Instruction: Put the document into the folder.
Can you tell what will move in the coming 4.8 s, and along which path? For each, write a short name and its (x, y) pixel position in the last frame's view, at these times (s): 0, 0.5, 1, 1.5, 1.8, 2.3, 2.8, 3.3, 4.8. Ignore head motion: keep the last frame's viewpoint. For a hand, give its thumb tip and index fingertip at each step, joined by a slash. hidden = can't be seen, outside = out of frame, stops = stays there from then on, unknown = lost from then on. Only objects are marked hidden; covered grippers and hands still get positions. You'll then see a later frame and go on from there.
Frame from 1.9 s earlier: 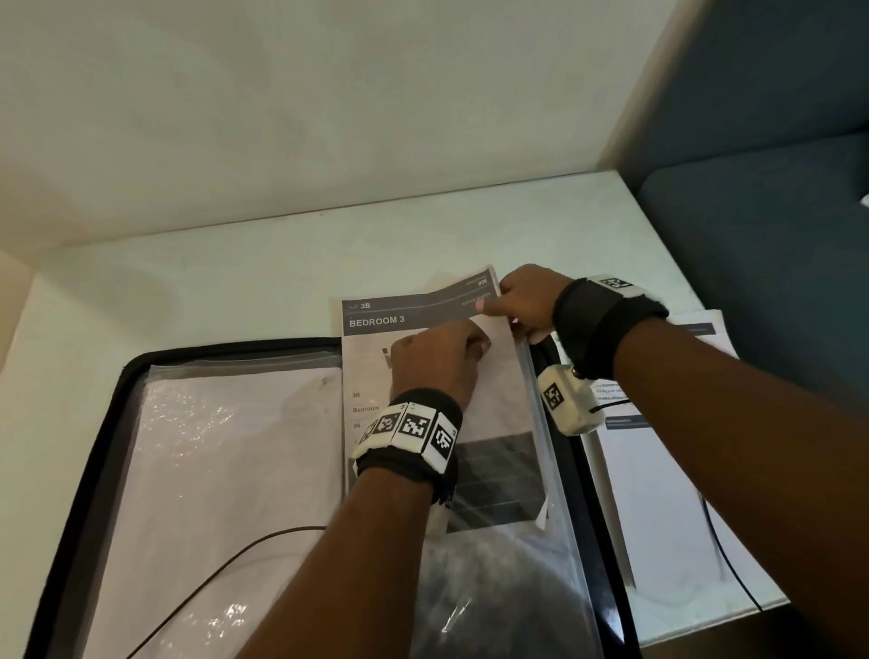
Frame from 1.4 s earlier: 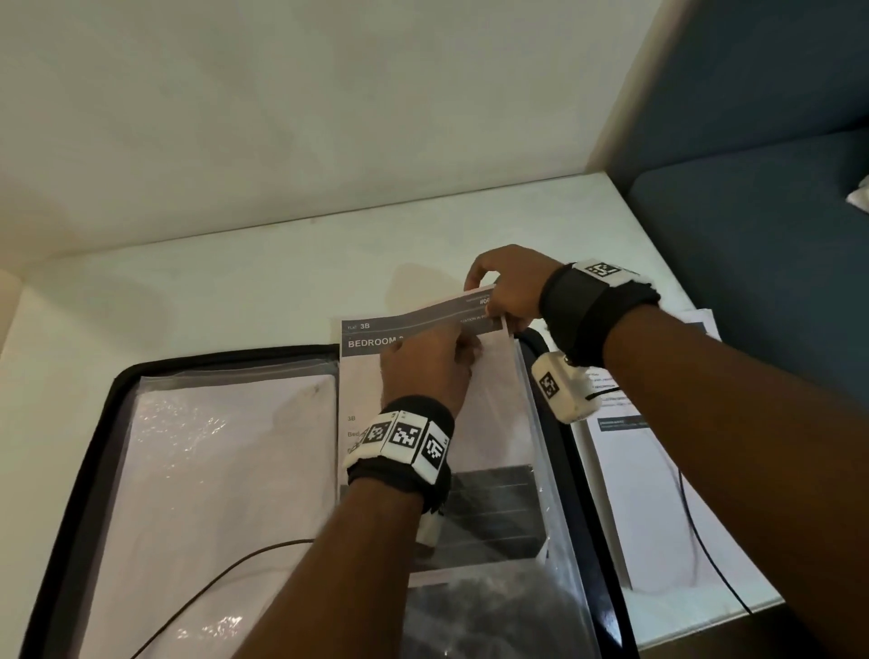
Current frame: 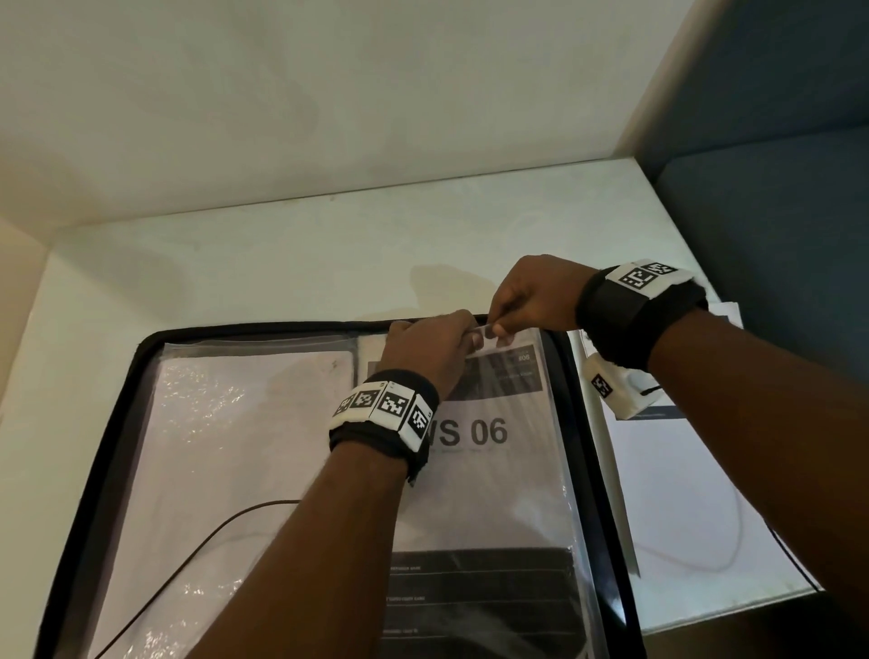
WS 06 printed document: (468, 496) (465, 499) (463, 508) (463, 508) (463, 508) (463, 508) (446, 503) (420, 496) (243, 476)
left hand: (472, 325)/(471, 338) (473, 334)/(469, 341) (395, 340)/(392, 352) (347, 353)/(383, 350) (388, 369)/(396, 320) outside/(592, 611) (537, 618)/(520, 542) (470, 563)/(457, 582) (259, 494)/(252, 400)
right hand: (492, 329)/(490, 332) (495, 332)/(489, 329) (508, 352)/(510, 349) (511, 330)/(510, 342) (516, 309)/(508, 305) (633, 432)/(628, 447) (614, 460)/(623, 482) (469, 563)/(469, 498) (464, 546)/(515, 467)

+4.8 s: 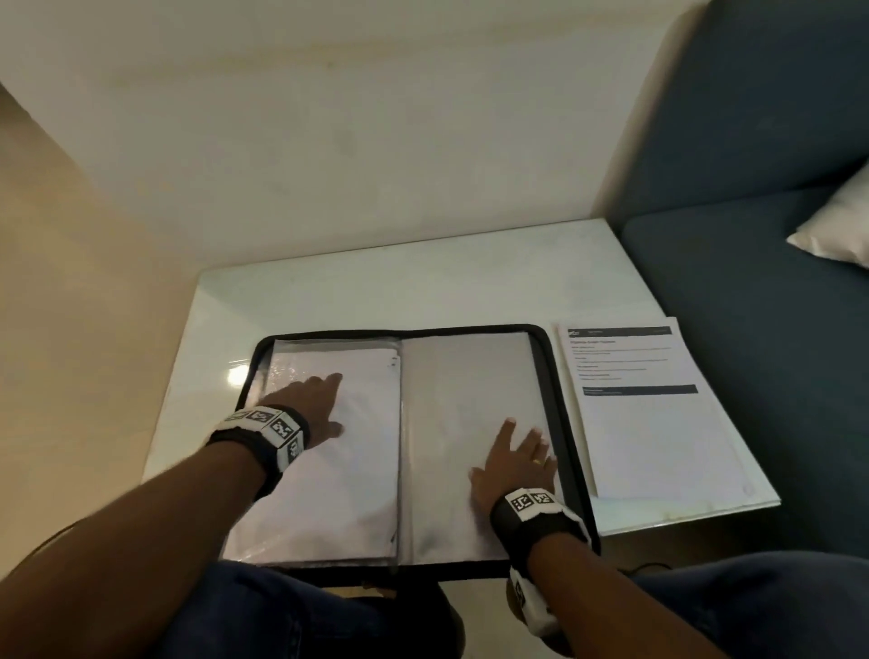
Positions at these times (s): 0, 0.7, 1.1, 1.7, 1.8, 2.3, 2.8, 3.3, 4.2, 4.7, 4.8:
Organize Green Peppers document: (649, 412) (649, 412) (640, 415) (646, 410) (651, 405) (649, 382) (682, 325) (693, 323) (669, 319) (533, 277) (539, 272)
left hand: (348, 424)/(342, 369) (536, 434)/(541, 390) (591, 465)/(585, 447) (606, 469)/(601, 437) (607, 471)/(602, 439) (604, 349)/(587, 332) (617, 310)/(624, 290) (621, 309)/(614, 286) (600, 338)/(606, 334) (457, 291)/(460, 305) (432, 328)/(429, 322)
right hand: (477, 469)/(512, 419) (621, 356)/(624, 358) (692, 405)/(712, 403) (706, 397)/(710, 397) (710, 397)/(710, 397) (710, 383)/(713, 376) (721, 338)/(757, 304) (749, 318)/(760, 294) (696, 343)/(695, 342) (590, 293)/(586, 293) (588, 291)/(587, 293)

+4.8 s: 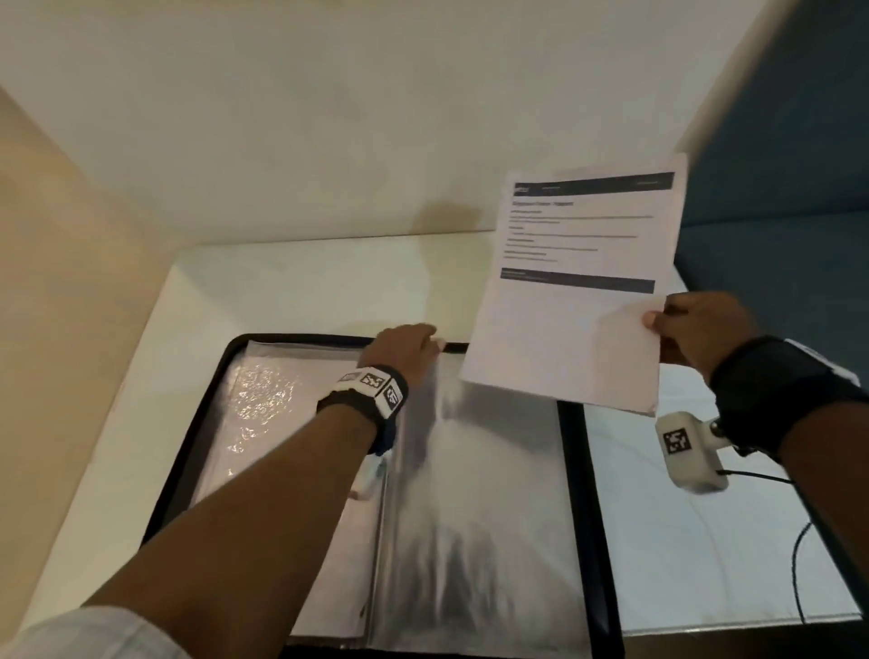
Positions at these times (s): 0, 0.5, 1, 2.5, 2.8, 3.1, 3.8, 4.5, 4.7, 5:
Organize Green Peppers document: (577, 288) (645, 259) (554, 217) (490, 271) (479, 281) (477, 323) (473, 328) (473, 335) stops
left hand: (437, 344)/(435, 335) (423, 374)/(429, 368) (474, 370)/(489, 369) (413, 355)/(423, 357) (399, 349)/(413, 354) (415, 352)/(422, 354) (507, 339)/(515, 344) (525, 334)/(527, 339) (512, 348)/(517, 354) (487, 353)/(503, 352)
right hand: (639, 319)/(637, 322) (671, 315)/(678, 316) (579, 273)/(574, 278) (551, 289)/(552, 299) (542, 294)/(545, 305) (534, 332)/(538, 332) (527, 333)/(539, 338) (531, 338)/(538, 339) (531, 343)/(535, 343) (530, 318)/(536, 321)

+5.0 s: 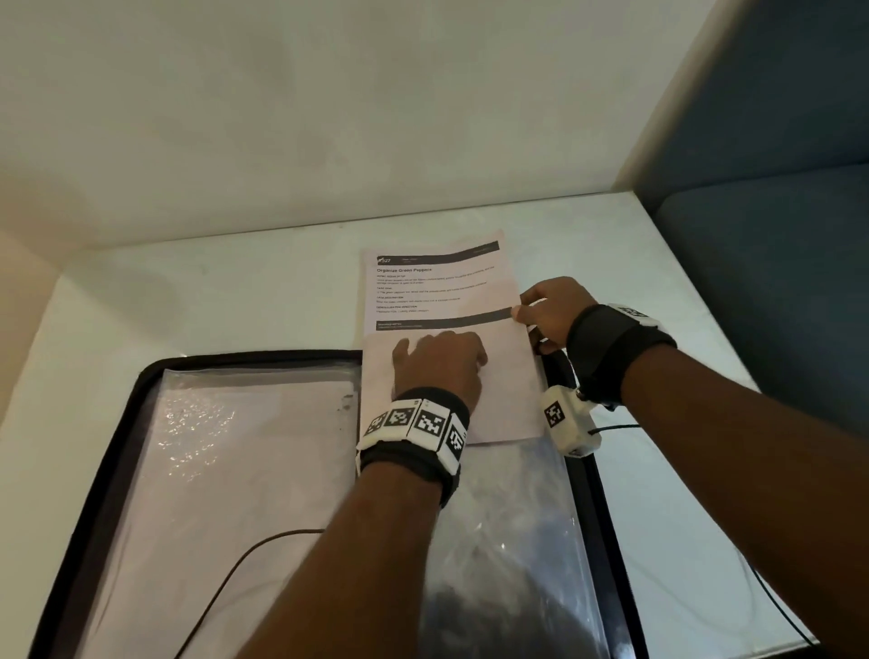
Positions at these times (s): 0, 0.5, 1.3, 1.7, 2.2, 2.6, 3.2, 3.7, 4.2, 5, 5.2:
WS 06 printed document: (231, 510) (231, 510) (231, 510) (231, 510) (231, 510) (231, 510) (231, 510) (231, 510) (231, 510) (225, 446) (221, 443)
Organize Green Peppers document: (445, 337) (447, 369) (457, 407) (470, 484) (477, 519) (472, 518) (461, 546) stops
black zip folder with plastic sleeves: (353, 510) (353, 510) (353, 510) (353, 510) (353, 510) (353, 510) (353, 510) (353, 510) (363, 515) (353, 429) (349, 433)
left hand: (465, 359)/(483, 355) (447, 358)/(457, 363) (457, 368)/(468, 369) (455, 351)/(466, 359) (459, 355)/(470, 360) (445, 354)/(456, 362) (410, 361)/(433, 361) (345, 321)/(349, 304) (83, 623)/(48, 588) (15, 490)/outside (35, 453)/(8, 466)
right hand: (512, 311)/(518, 314) (506, 325)/(512, 331) (498, 296)/(490, 271) (512, 337)/(497, 343) (503, 377)/(491, 375) (512, 371)/(501, 373) (507, 357)/(519, 363) (494, 356)/(505, 362) outside/(363, 637) (456, 635)/(382, 532) (437, 631)/(412, 518)

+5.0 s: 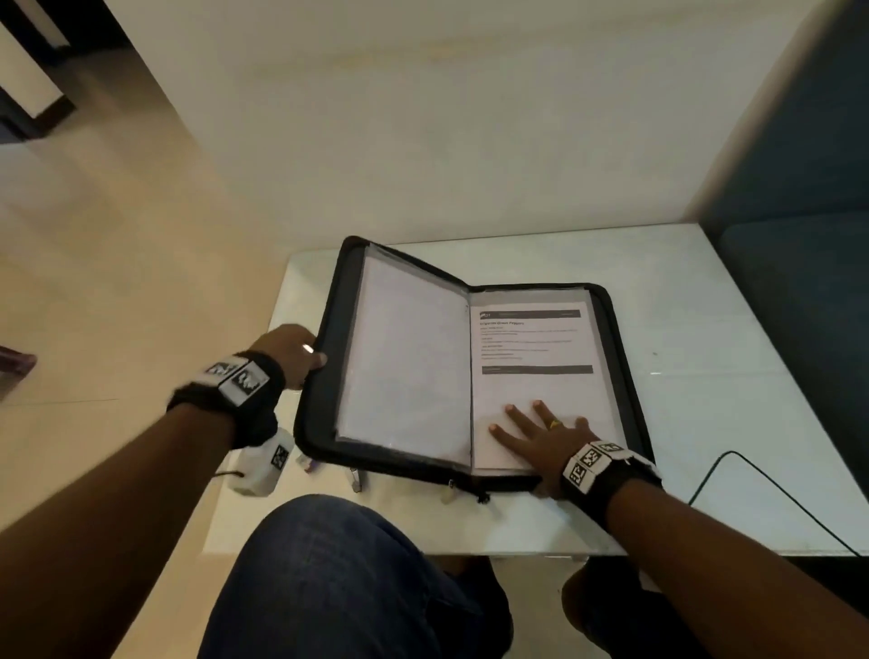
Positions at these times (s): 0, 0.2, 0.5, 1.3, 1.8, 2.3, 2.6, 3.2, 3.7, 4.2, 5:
WS 06 printed document: (407, 360) (424, 344) hidden hidden hidden hidden hidden hidden hidden hidden hidden
black zip folder with plastic sleeves: (471, 374) (472, 368) (527, 371) (553, 375) (564, 378) (564, 380) (562, 379) (536, 375) (522, 384) (518, 441) (527, 454)
left hand: (323, 357)/(313, 359) (364, 325)/(349, 331) (510, 321)/(507, 330) (493, 461)/(469, 457) (501, 459)/(477, 467) (519, 471)/(496, 473) (514, 464)/(489, 465) (478, 447)/(449, 443) (593, 438)/(576, 366) (591, 502)/(583, 415) (586, 451)/(571, 367)
right hand: (538, 495)/(494, 426) (529, 477)/(515, 417) (601, 346)/(551, 362) (613, 453)/(654, 438) (499, 489)/(497, 513) (506, 495)/(497, 519) (551, 491)/(562, 512) (661, 464)/(658, 468) (659, 449)/(649, 448) (660, 364)/(652, 362) (638, 348)/(636, 350)

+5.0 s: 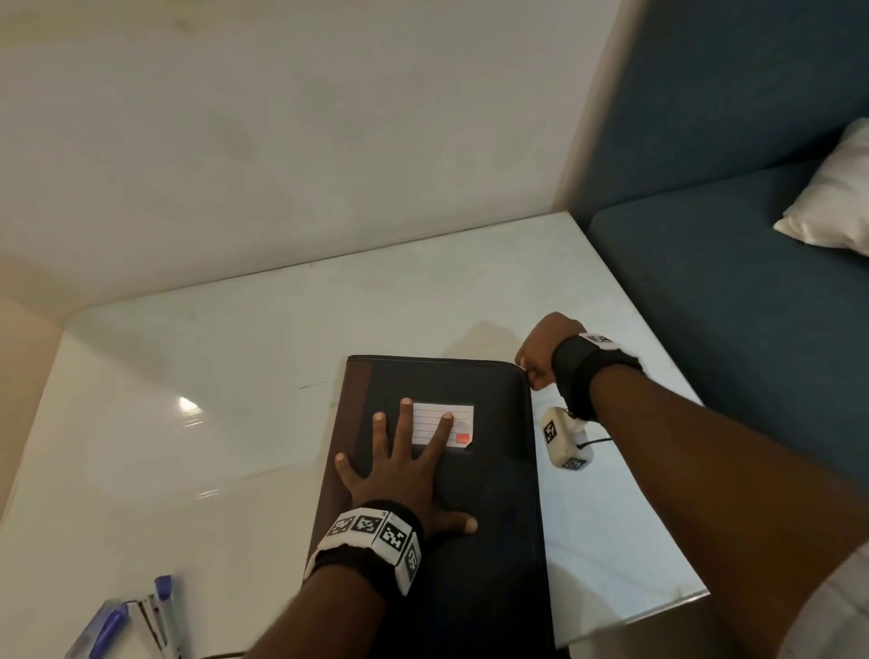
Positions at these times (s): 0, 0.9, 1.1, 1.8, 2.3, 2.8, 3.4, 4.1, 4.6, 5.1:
black zip folder with plastic sleeves: (432, 503) (421, 490) (422, 489) (425, 522) (411, 518) (356, 454) (288, 427) (155, 414) (138, 427) (139, 429)
left hand: (480, 525)/(450, 414) (473, 520)/(442, 422) (471, 519)/(441, 422) (365, 523)/(316, 447) (298, 563)/(282, 555) (265, 523)/(250, 523) (191, 480)/(175, 486) (69, 518)/(52, 503) (47, 532)/(31, 531) (32, 531)/(19, 526)
right hand: (524, 370)/(522, 371) (352, 338)/(355, 342) (351, 339)/(356, 343) (501, 505)/(521, 489) (480, 585)/(512, 566) (428, 495)/(460, 472) (349, 478)/(370, 478) (245, 453)/(264, 437) (231, 463)/(258, 465) (230, 472)/(259, 470)

